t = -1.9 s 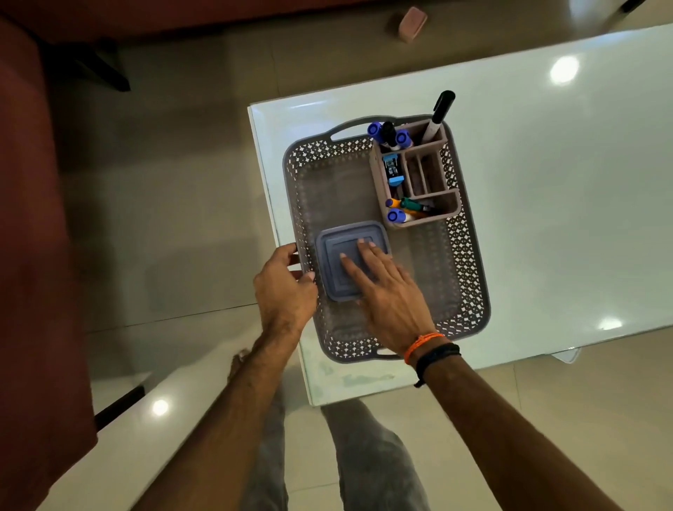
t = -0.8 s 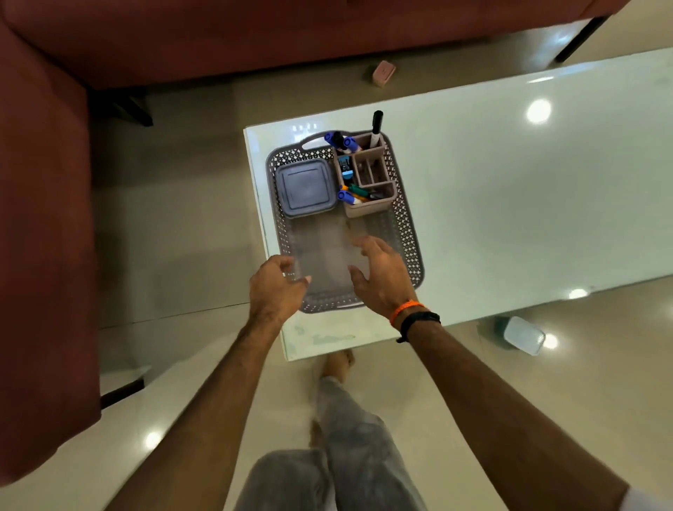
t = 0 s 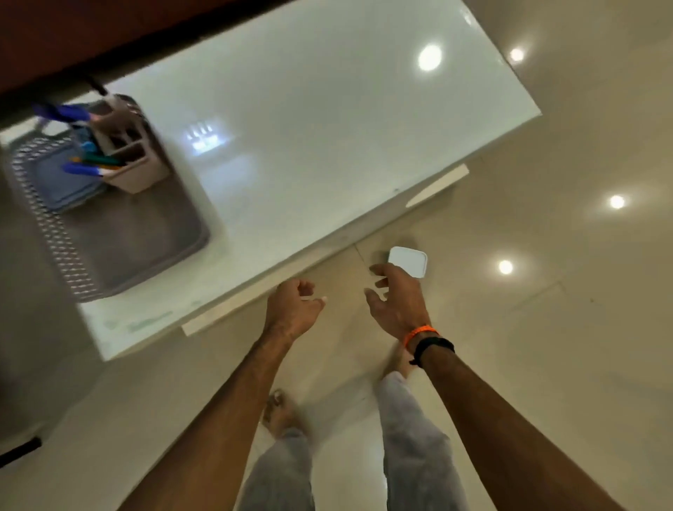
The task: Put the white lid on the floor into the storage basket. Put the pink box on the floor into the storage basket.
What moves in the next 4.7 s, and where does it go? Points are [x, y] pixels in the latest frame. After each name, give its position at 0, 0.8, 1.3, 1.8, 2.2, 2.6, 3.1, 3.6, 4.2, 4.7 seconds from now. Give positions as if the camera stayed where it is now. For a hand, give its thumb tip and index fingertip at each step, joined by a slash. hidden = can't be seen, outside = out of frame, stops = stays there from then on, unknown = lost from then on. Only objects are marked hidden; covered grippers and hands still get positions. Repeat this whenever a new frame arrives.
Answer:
teal box with white lid: [408, 262] [408, 262] [409, 260] [423, 250] [336, 252] [160, 284] [82, 248] [79, 223] stops
left hand: [327, 298]/[315, 287] [390, 263]/[379, 256] [400, 262]/[389, 257] [405, 245]/[397, 254] [305, 254]/[298, 262] [116, 297]/[116, 301] [43, 268]/[46, 267] [48, 234]/[49, 233] outside outside
right hand: [368, 291]/[372, 269] [419, 271]/[428, 264] [422, 269]/[428, 264] [451, 256]/[455, 245] [377, 249]/[377, 235] [203, 274]/[208, 261] [120, 233]/[123, 225] [114, 209]/[122, 203] [46, 205]/[70, 193] outside

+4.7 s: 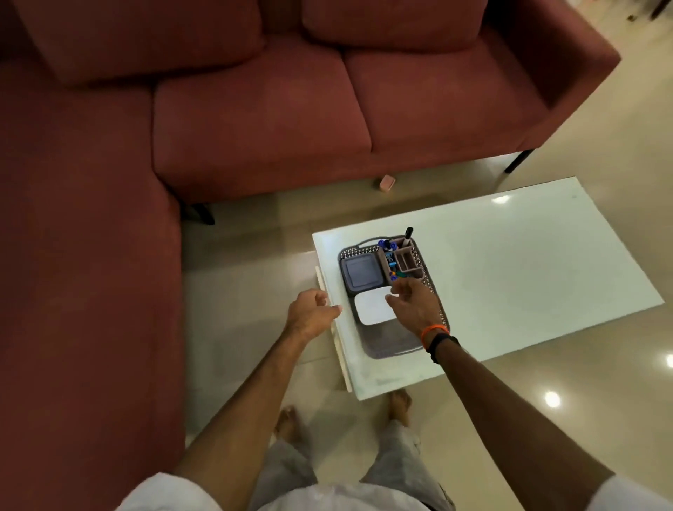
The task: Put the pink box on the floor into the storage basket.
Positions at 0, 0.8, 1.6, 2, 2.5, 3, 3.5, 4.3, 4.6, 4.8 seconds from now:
small pink box: [387, 183] [387, 183] [387, 183] [387, 183] [387, 183] [387, 183] [389, 181] [401, 176] [409, 140] [401, 123]
left hand: [341, 308]/[329, 303] [306, 197]/[299, 191] [341, 107]/[340, 109] [371, 111]/[370, 114] [390, 180]/[387, 178] [377, 197]/[372, 194] [391, 187]/[386, 175] [399, 181]/[404, 172] [402, 139]/[403, 139] [394, 123]/[399, 124]
right hand: [389, 297]/[394, 287] [345, 204]/[351, 200] [361, 118]/[365, 120] [385, 127]/[389, 131] [397, 187]/[398, 189] [388, 205]/[390, 206] [386, 203]/[388, 204] [398, 179]/[400, 185] [407, 146]/[409, 152] [395, 123]/[417, 134]

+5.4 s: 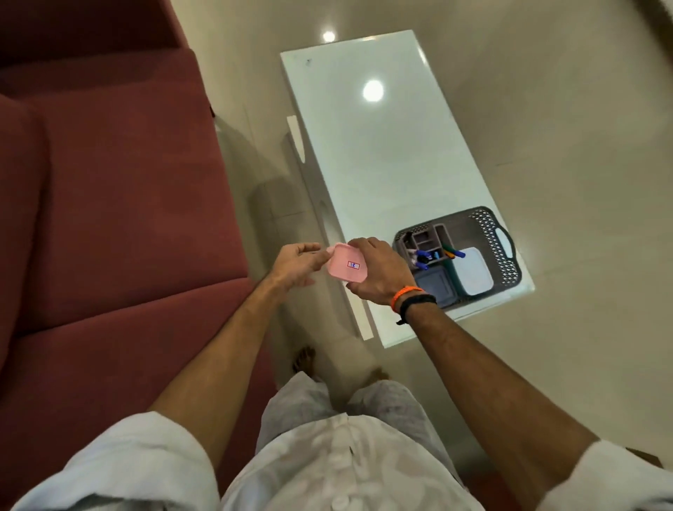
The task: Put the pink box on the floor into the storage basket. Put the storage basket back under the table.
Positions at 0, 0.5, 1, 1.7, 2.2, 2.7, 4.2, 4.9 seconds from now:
blue square lid: [434, 287] [434, 287] [434, 287] [434, 287] [434, 287] [434, 287] [434, 287] [463, 279]
teal box with white lid: [472, 271] [472, 271] [472, 271] [472, 271] [472, 271] [472, 271] [472, 271] [509, 262]
small pink box: [348, 263] [455, 268] [515, 244] [461, 229] [449, 238] [449, 238] [449, 238] [478, 228]
gray perforated storage basket: [459, 259] [459, 259] [459, 259] [459, 259] [459, 259] [459, 259] [440, 265] [467, 255]
left hand: [334, 248]/[322, 249] [423, 265]/[404, 263] [475, 265]/[455, 271] [456, 255]/[439, 250] [458, 253]/[442, 248] [471, 251]/[453, 250] [490, 291]/[473, 298] [518, 273]/[498, 283]
right hand: [349, 282]/[351, 244] [447, 285]/[456, 253] [520, 261]/[510, 231] [456, 233]/[472, 223] [464, 243]/[461, 239] [487, 240]/[483, 232] [450, 221]/[442, 221] [475, 208]/[468, 216]

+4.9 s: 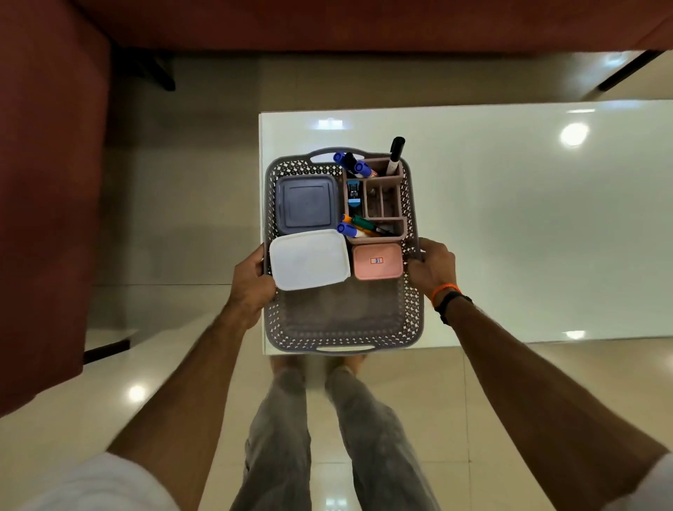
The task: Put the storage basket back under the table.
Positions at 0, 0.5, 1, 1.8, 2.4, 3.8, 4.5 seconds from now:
blue square lid: [308, 203] [270, 335] [301, 507] [337, 426] [346, 339] [343, 277] [344, 299]
teal box with white lid: [309, 259] [279, 376] outside [336, 437] [345, 353] [343, 293] [346, 311]
small pink box: [377, 261] [369, 378] outside [385, 436] [385, 355] [380, 296] [378, 314]
gray perforated storage basket: [343, 252] [324, 377] outside [362, 438] [366, 354] [362, 294] [360, 312]
left hand: [291, 285]/[285, 246] [255, 404]/[244, 360] outside/[265, 499] [316, 460]/[322, 438] [318, 373]/[330, 355] [324, 301]/[326, 293] [353, 329]/[349, 316]
right hand: [412, 258]/[401, 250] [412, 379]/[399, 369] outside [411, 431]/[402, 427] [408, 352]/[404, 350] [396, 300]/[396, 291] [357, 334]/[361, 321]

